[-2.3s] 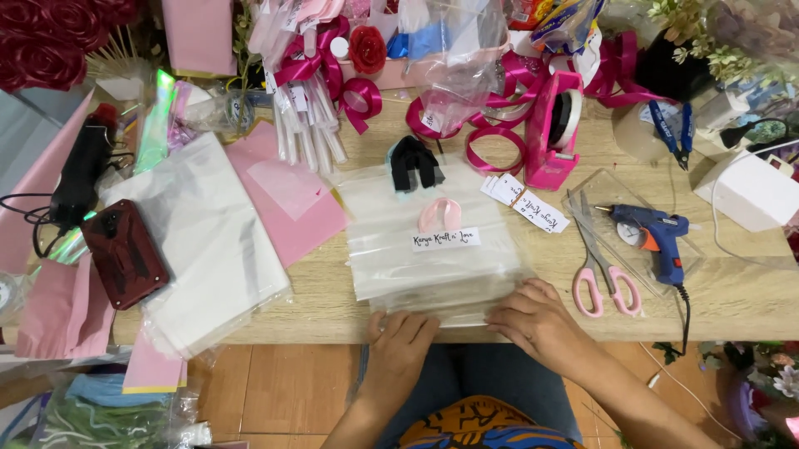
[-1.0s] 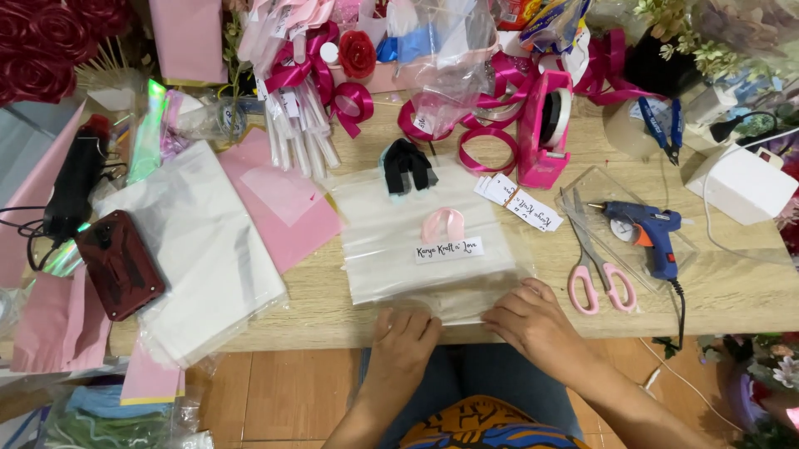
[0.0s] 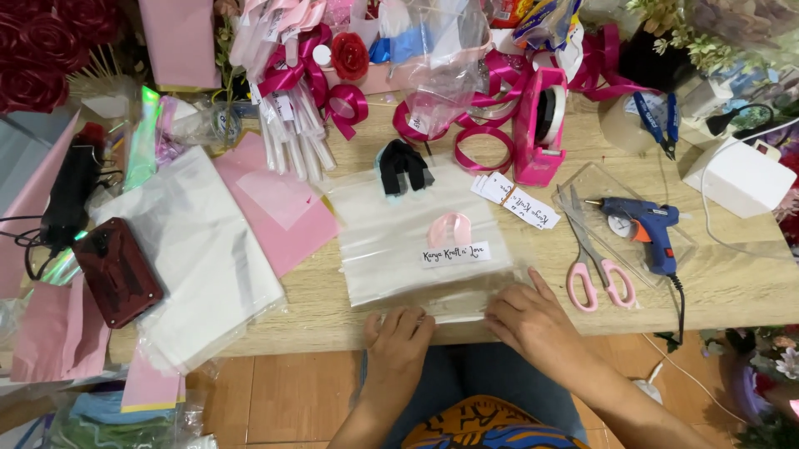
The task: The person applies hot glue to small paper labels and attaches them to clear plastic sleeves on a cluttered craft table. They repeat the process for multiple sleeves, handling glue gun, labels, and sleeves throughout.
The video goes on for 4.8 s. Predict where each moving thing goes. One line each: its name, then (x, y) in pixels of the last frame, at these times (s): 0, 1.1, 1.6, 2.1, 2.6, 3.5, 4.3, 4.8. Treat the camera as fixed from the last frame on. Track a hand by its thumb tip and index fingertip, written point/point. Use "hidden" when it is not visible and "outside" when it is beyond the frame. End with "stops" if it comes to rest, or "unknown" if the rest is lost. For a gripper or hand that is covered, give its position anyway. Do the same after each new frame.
clear plastic bag with pink ribbon handles and label: (449, 281) (458, 289) (460, 294) (467, 295) (467, 301) (472, 310) (464, 319) (456, 291)
left hand: (428, 323)/(429, 324) (428, 324)/(437, 328) (447, 321)/(442, 328) (445, 321)/(443, 323) (428, 318)/(443, 325) (461, 335)/(451, 316) (453, 338)/(441, 334) (428, 303)/(426, 291)
right hand: (487, 322)/(492, 316) (484, 328)/(482, 309) (484, 323)/(484, 308) (489, 313)/(487, 303) (490, 315)/(491, 302) (494, 323)/(491, 311) (495, 327)/(486, 314) (489, 287)/(492, 280)

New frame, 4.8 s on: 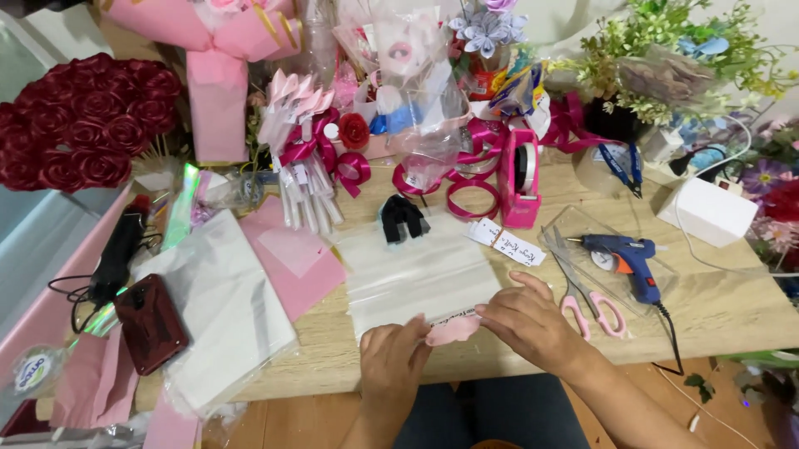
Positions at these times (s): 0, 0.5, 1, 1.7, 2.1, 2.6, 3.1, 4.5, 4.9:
clear plastic bag with pink ribbon handles and label: (449, 321) (439, 288) (448, 283) (484, 303) (485, 238) (501, 236) stops
left hand: (425, 334)/(422, 322) (416, 304)/(419, 309) (425, 348)/(437, 319) (505, 292)/(499, 297) (507, 207)/(501, 224) (520, 202)/(515, 215) stops
right hand: (480, 317)/(478, 308) (519, 287)/(510, 245) (513, 254)/(510, 243) (505, 252)/(488, 241) (544, 185)/(546, 185) (537, 186)/(538, 193) (535, 184)/(540, 193) (537, 209)/(538, 216) (542, 217)/(541, 219)

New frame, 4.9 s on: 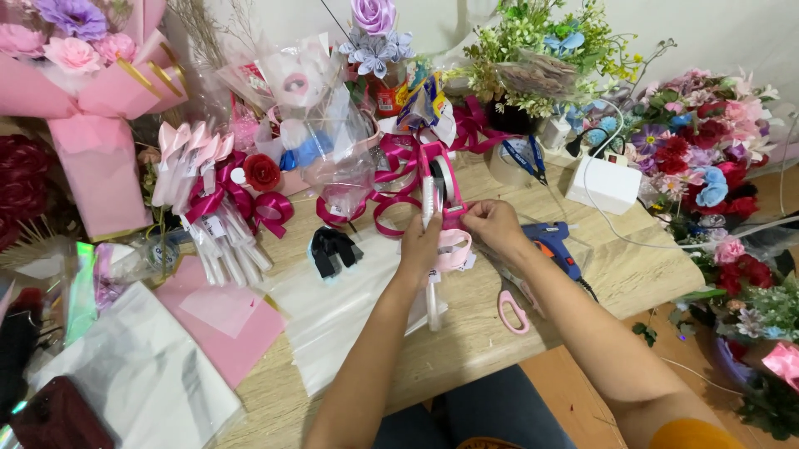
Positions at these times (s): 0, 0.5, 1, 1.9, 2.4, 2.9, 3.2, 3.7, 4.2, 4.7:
clear plastic bag with pink ribbon handles and label: (431, 253) (403, 281) (382, 297) (395, 320) (397, 318) (396, 339) (395, 344) (398, 315) (401, 316) (410, 320)
left hand: (438, 213)/(441, 225) (416, 256)/(415, 262) (394, 272)/(394, 287) (397, 283)/(394, 304) (389, 277)/(394, 303) (384, 310)/(397, 322) (393, 308)/(396, 328) (389, 279)/(408, 295) (392, 273)/(407, 270) (407, 281)/(411, 313)
right hand: (463, 221)/(463, 222) (452, 229)/(449, 231) (400, 252)/(402, 249) (410, 236)/(395, 236) (399, 264)/(401, 262) (402, 266)/(405, 272) (405, 264)/(400, 267) (389, 284)/(386, 261) (389, 263)/(385, 266) (390, 265)/(391, 276)

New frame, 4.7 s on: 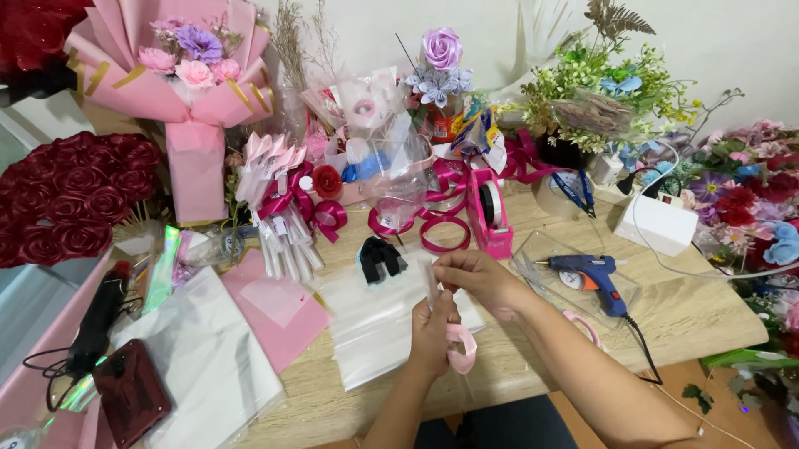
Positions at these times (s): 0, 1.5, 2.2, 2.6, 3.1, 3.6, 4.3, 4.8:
clear plastic bag with pink ribbon handles and label: (447, 327) (387, 293) (389, 285) (394, 286) (404, 293) (442, 277) (440, 312) (439, 307)
left hand: (447, 291)/(448, 322) (332, 277)/(362, 285) (370, 280)/(411, 293) (382, 277)/(409, 291) (388, 293)/(426, 278) (438, 317)/(442, 323) (483, 310)/(487, 287) (479, 296)/(488, 279)
right hand: (434, 271)/(434, 281) (458, 303)/(452, 296) (460, 317)/(467, 310) (468, 294)/(469, 300) (476, 292)/(486, 289) (508, 266)/(517, 259) (496, 298)/(506, 294) (496, 277)/(501, 266)

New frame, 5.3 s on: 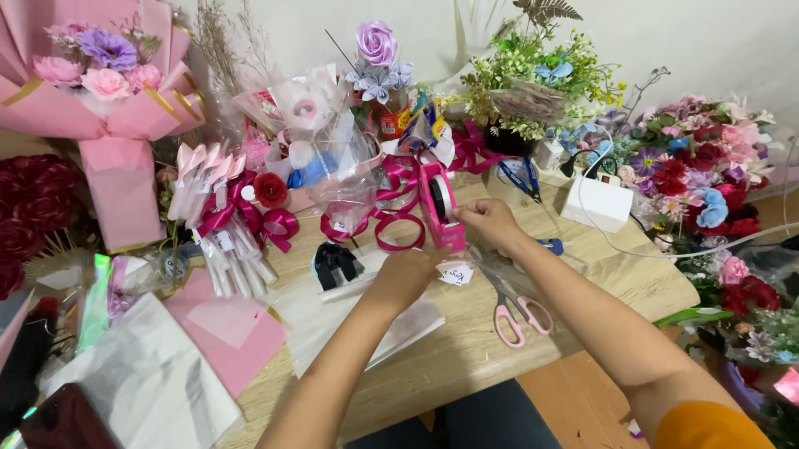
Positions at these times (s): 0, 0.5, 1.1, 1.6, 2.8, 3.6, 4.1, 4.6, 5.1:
clear plastic bag with pink ribbon handles and label: (381, 277) (382, 271) (385, 273) (381, 273) (381, 277) (378, 313) (385, 321) (371, 341) (357, 351)
left hand: (435, 276)/(448, 256) (434, 274)/(443, 232) (438, 274)/(444, 231) (435, 278)/(442, 234) (431, 277)/(439, 231) (424, 294)/(427, 284) (429, 314)/(434, 304) (430, 336)/(435, 321) (413, 335)/(412, 326)
right hand: (451, 211)/(454, 212) (447, 208)/(457, 215) (459, 225)/(460, 230) (452, 228)/(456, 234) (456, 230)/(462, 233) (446, 267)/(433, 281) (459, 264)/(442, 294) (441, 328)/(427, 311) (435, 325)/(420, 312)

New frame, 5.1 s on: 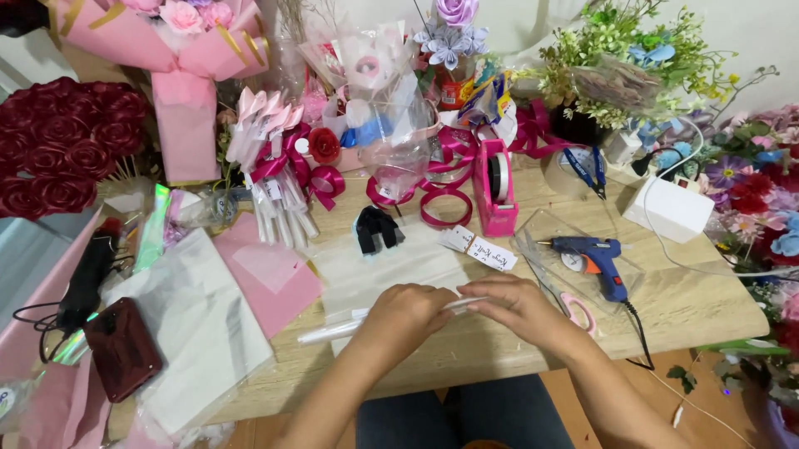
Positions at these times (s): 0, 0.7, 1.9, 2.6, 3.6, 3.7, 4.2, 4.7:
clear plastic bag with pink ribbon handles and label: (391, 319) (394, 316) (332, 197) (247, 89) (195, 88) (199, 103) (248, 101) (244, 99)
left hand: (449, 314)/(449, 305) (446, 312)/(451, 293) (340, 237)/(329, 202) (242, 89)/(207, 87) (180, 100)/(183, 90) (185, 113)/(191, 105) (223, 95)/(236, 102) (347, 284)/(349, 276)
right hand: (473, 308)/(459, 292) (472, 303)/(459, 294) (500, 292)/(488, 277) (515, 273)/(505, 266) (514, 272)/(505, 264) (514, 271)/(505, 265) (512, 270)/(501, 263) (493, 290)/(482, 271)

